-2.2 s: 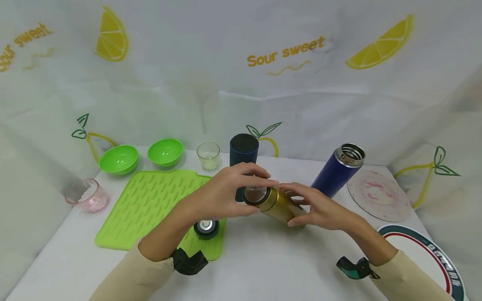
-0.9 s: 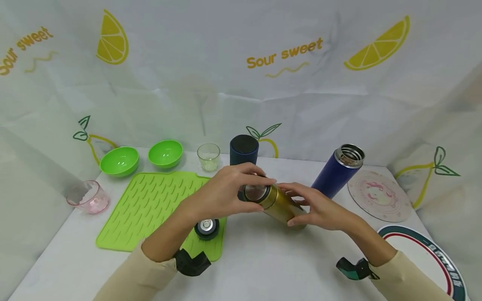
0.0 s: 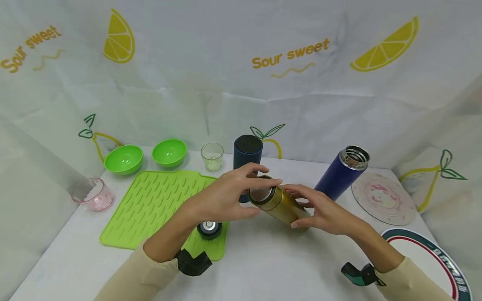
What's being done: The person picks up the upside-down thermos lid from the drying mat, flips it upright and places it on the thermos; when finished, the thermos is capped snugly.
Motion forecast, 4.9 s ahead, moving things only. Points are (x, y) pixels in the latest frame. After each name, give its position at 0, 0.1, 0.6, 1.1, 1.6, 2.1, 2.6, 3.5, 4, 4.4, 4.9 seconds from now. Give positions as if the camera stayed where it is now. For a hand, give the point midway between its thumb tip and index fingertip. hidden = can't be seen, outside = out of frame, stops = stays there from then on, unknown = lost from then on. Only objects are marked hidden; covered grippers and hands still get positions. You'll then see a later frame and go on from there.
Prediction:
gold thermos body: (288, 210) (288, 209) (283, 209) (285, 210) (285, 204) (279, 186) (278, 176) (279, 176) (278, 176) (282, 172) (282, 172)
gold thermos lid with silver top: (264, 193) (264, 193) (262, 194) (263, 196) (271, 183) (281, 156) (289, 148) (294, 150) stops
blue thermos lid with black top: (209, 227) (209, 227) (209, 227) (209, 227) (209, 227) (209, 227) (209, 227) (209, 224) (211, 217) (222, 206) (249, 198)
left hand: (277, 200) (280, 198) (275, 205) (274, 210) (266, 197) (225, 202) (216, 221) (216, 228) (219, 221) (230, 210) (255, 201)
right hand: (291, 206) (291, 206) (290, 208) (290, 210) (293, 201) (292, 181) (291, 172) (293, 175) (295, 175) (305, 181) (314, 188)

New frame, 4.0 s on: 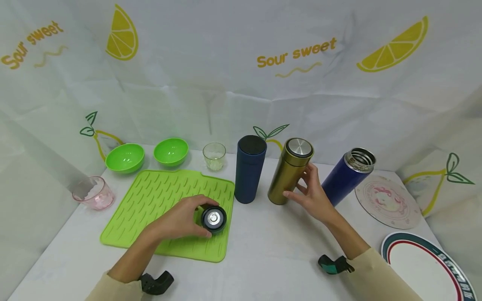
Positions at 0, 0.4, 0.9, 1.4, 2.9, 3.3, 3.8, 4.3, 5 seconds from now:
blue thermos lid with black top: (213, 218) (225, 208) (254, 201) (278, 196) (280, 196) (279, 197) (279, 198) (282, 196) (277, 200)
left hand: (221, 222) (233, 212) (259, 203) (280, 198) (281, 200) (282, 200) (283, 201) (284, 206) (283, 211)
right hand: (299, 176) (309, 183) (318, 190) (298, 196) (299, 203) (295, 199) (294, 203) (294, 205) (292, 209)

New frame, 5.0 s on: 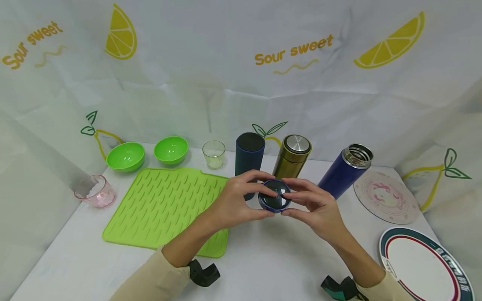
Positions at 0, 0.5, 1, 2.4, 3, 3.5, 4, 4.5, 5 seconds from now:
blue thermos lid with black top: (274, 196) (267, 194) (263, 196) (263, 195) (273, 196) (286, 191) (285, 193) (286, 200) (285, 199)
bright blue thermos body: (343, 172) (343, 172) (343, 172) (336, 178) (325, 198) (308, 212) (308, 217) stops
left hand: (281, 207) (273, 205) (269, 206) (269, 205) (278, 206) (292, 201) (291, 203) (289, 207) (288, 207)
right hand: (290, 205) (344, 186) (376, 169) (348, 179) (334, 197) (314, 211) (312, 214) stops

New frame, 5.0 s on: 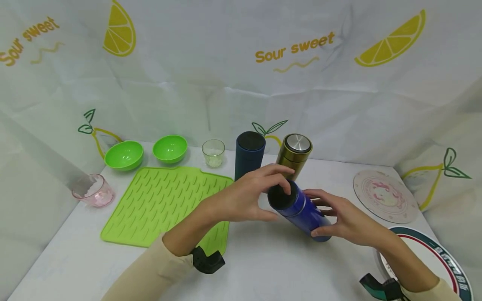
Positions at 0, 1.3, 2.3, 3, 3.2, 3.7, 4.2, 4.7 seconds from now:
left hand: (289, 206) (296, 206) (294, 213) (295, 207) (297, 203) (297, 210) (303, 205) (297, 224)

